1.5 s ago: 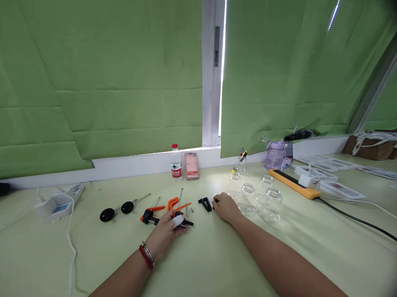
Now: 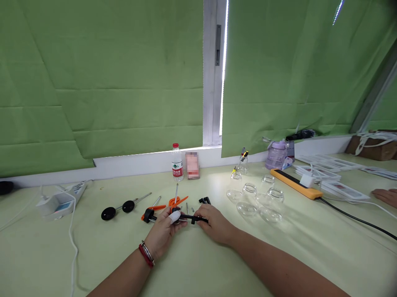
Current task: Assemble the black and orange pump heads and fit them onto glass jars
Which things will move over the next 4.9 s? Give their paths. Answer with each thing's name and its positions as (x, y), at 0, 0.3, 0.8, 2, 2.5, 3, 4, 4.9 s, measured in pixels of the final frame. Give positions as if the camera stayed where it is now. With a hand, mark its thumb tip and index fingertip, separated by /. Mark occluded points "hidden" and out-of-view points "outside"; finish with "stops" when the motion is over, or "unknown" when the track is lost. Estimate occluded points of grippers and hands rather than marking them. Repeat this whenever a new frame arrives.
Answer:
black and orange pump head: (176, 212) (178, 213) (176, 215) (176, 216) (176, 212) (182, 207) (182, 206) (186, 211)
black plastic handle piece: (200, 219) (200, 219) (198, 219) (194, 223) (192, 222) (196, 229) (196, 235) (197, 239)
left hand: (181, 211)/(181, 211) (184, 214)/(184, 213) (188, 224)/(183, 213) (187, 226)/(182, 216) (185, 219)/(174, 201) (196, 234)/(179, 197) (195, 238)/(191, 200) (193, 241)/(197, 204)
right hand: (201, 221)/(195, 221) (201, 220)/(195, 221) (199, 223)/(193, 221) (197, 227)/(189, 223) (193, 227)/(188, 223) (191, 222)/(189, 220) (190, 226)/(186, 223) (188, 221)/(189, 231)

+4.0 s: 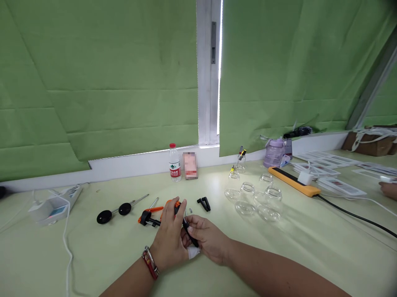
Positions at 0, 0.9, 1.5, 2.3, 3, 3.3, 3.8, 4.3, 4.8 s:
black and orange pump head: (178, 208) (183, 213) (180, 219) (181, 245) (182, 245) (182, 245) (184, 251) stops
left hand: (193, 240)/(187, 202) (190, 243)/(194, 206) (192, 249)/(183, 201) (185, 231)/(188, 220) (186, 232)/(189, 223) (184, 231)/(190, 222) (190, 232)/(194, 234) stops
right hand: (186, 228)/(183, 225) (184, 224)/(185, 234) (196, 208)/(193, 217) (197, 217)/(191, 215) (197, 224)/(195, 227) (198, 225)/(195, 227) (190, 238)/(188, 237) (187, 242)/(186, 240) (188, 243)/(186, 238)

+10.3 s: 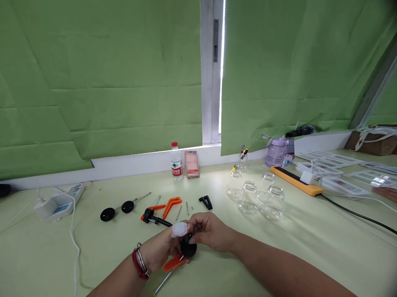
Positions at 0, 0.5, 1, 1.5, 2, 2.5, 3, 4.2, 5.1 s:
black and orange pump head: (187, 247) (188, 238) (181, 209) (179, 223) (158, 216) (141, 210) (151, 229) stops
black plastic handle piece: hidden (180, 222) (164, 214) (175, 267) (157, 243) (145, 228) (154, 232) stops
black piston with metal rod: (128, 206) (128, 206) (128, 206) (128, 206) (128, 206) (128, 206) (132, 201) (130, 205) (144, 191)
left hand: (190, 225)/(198, 234) (178, 209)/(194, 222) (161, 209)/(177, 198) (188, 226)/(189, 214) unknown
right hand: (189, 244)/(191, 234) (190, 231)/(192, 222) (191, 225)/(195, 232) (197, 218)/(200, 224) (197, 212)/(197, 216) (195, 217)/(196, 219) (196, 219)/(196, 219) (199, 217)/(199, 216) (188, 216)/(188, 217)

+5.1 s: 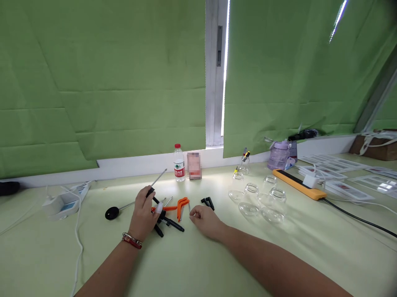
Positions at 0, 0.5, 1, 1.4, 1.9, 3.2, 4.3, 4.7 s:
black piston with metal rod: (151, 191) (148, 195) (146, 195) (171, 201) (203, 214) (198, 217) (192, 217) (196, 221)
orange plastic lever: (179, 204) (180, 204) (195, 195) (210, 187) (217, 199) (217, 202) (212, 210) (206, 219)
left hand: (158, 202)/(157, 193) (162, 205)/(163, 195) (163, 206)/(164, 196) (176, 219)/(181, 209) (192, 230)/(190, 233) (193, 230)/(192, 221) (194, 229)/(194, 221) (202, 236)/(197, 219)
right hand: (190, 217)/(190, 218) (177, 215)/(181, 211) unknown

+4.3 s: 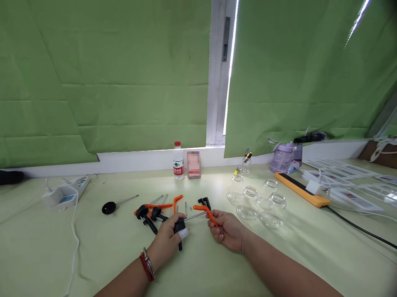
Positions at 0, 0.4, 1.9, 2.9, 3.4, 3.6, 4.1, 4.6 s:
black piston with metal rod: (180, 224) (184, 229) (175, 223) (190, 235) (190, 236) stops
orange plastic lever: (207, 211) (201, 220) (182, 216) (197, 228) (198, 228) stops
thin metal pin: hidden hidden hidden hidden hidden hidden (184, 240) (193, 218)
left hand: (188, 229)/(188, 222) (195, 238)/(192, 220) (174, 210)/(177, 217) (187, 220)/(196, 226) (188, 221)/(196, 229) stops

